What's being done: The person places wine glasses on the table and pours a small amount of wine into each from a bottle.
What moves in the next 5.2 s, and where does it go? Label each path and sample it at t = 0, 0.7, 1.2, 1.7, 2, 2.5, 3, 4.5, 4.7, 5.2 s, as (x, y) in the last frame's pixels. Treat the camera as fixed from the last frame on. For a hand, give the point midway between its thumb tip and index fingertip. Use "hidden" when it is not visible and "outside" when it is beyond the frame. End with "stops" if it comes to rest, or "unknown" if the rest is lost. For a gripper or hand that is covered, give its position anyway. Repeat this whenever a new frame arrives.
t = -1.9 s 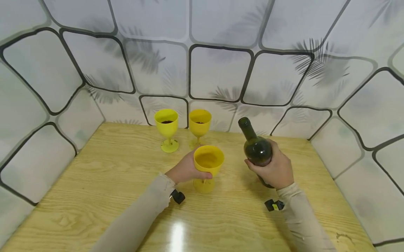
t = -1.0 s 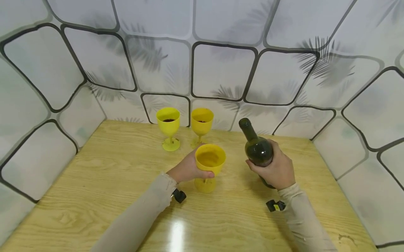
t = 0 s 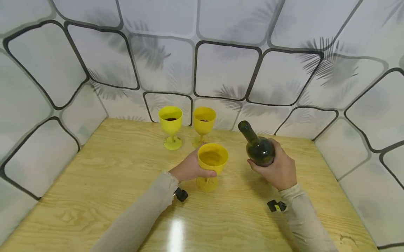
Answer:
dark green wine bottle: (261, 152) (259, 153) (261, 160) (268, 156) (270, 152) (273, 149) (273, 147) (272, 142) stops
right hand: (258, 150) (254, 151) (255, 157) (260, 154) (261, 150) (263, 147) (262, 146) (260, 142) stops

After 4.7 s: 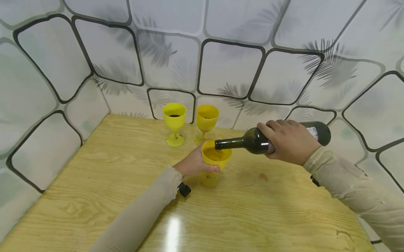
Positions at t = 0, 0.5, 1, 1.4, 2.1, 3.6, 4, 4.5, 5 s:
dark green wine bottle: (275, 139) (276, 139) (278, 138) (279, 137) (280, 135) (281, 133) stops

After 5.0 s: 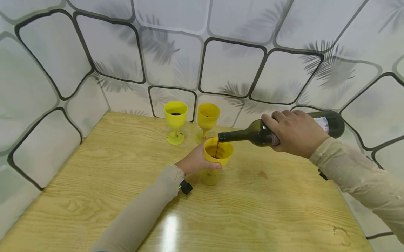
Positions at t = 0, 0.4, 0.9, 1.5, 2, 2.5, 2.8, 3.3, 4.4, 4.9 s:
dark green wine bottle: (282, 130) (281, 130) (280, 129) (277, 131) (279, 128) (280, 129) (281, 128) (283, 125) (283, 120) (282, 119)
right hand: (269, 133) (268, 133) (267, 132) (265, 134) (267, 130) (268, 129) (268, 129) (270, 127) (267, 120) (266, 119)

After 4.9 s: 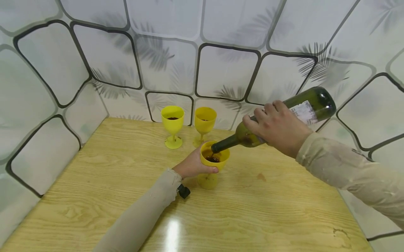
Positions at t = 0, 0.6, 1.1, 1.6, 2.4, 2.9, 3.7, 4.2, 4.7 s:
dark green wine bottle: (276, 122) (275, 122) (275, 122) (271, 132) (265, 145) (263, 143) (268, 146) stops
right hand: (260, 121) (260, 123) (259, 123) (257, 135) (255, 144) (257, 142) (264, 144) stops

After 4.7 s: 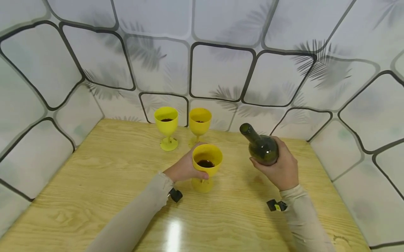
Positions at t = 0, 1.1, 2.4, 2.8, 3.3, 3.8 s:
golden yellow plastic goblet: (206, 166) (208, 163) (240, 132) stops
dark green wine bottle: (264, 150) (264, 150) (276, 147) (279, 149) stops
left hand: (210, 159) (209, 159) (236, 129) (225, 143) (188, 150) (169, 137)
right hand: (260, 148) (259, 148) (271, 144) (274, 144) stops

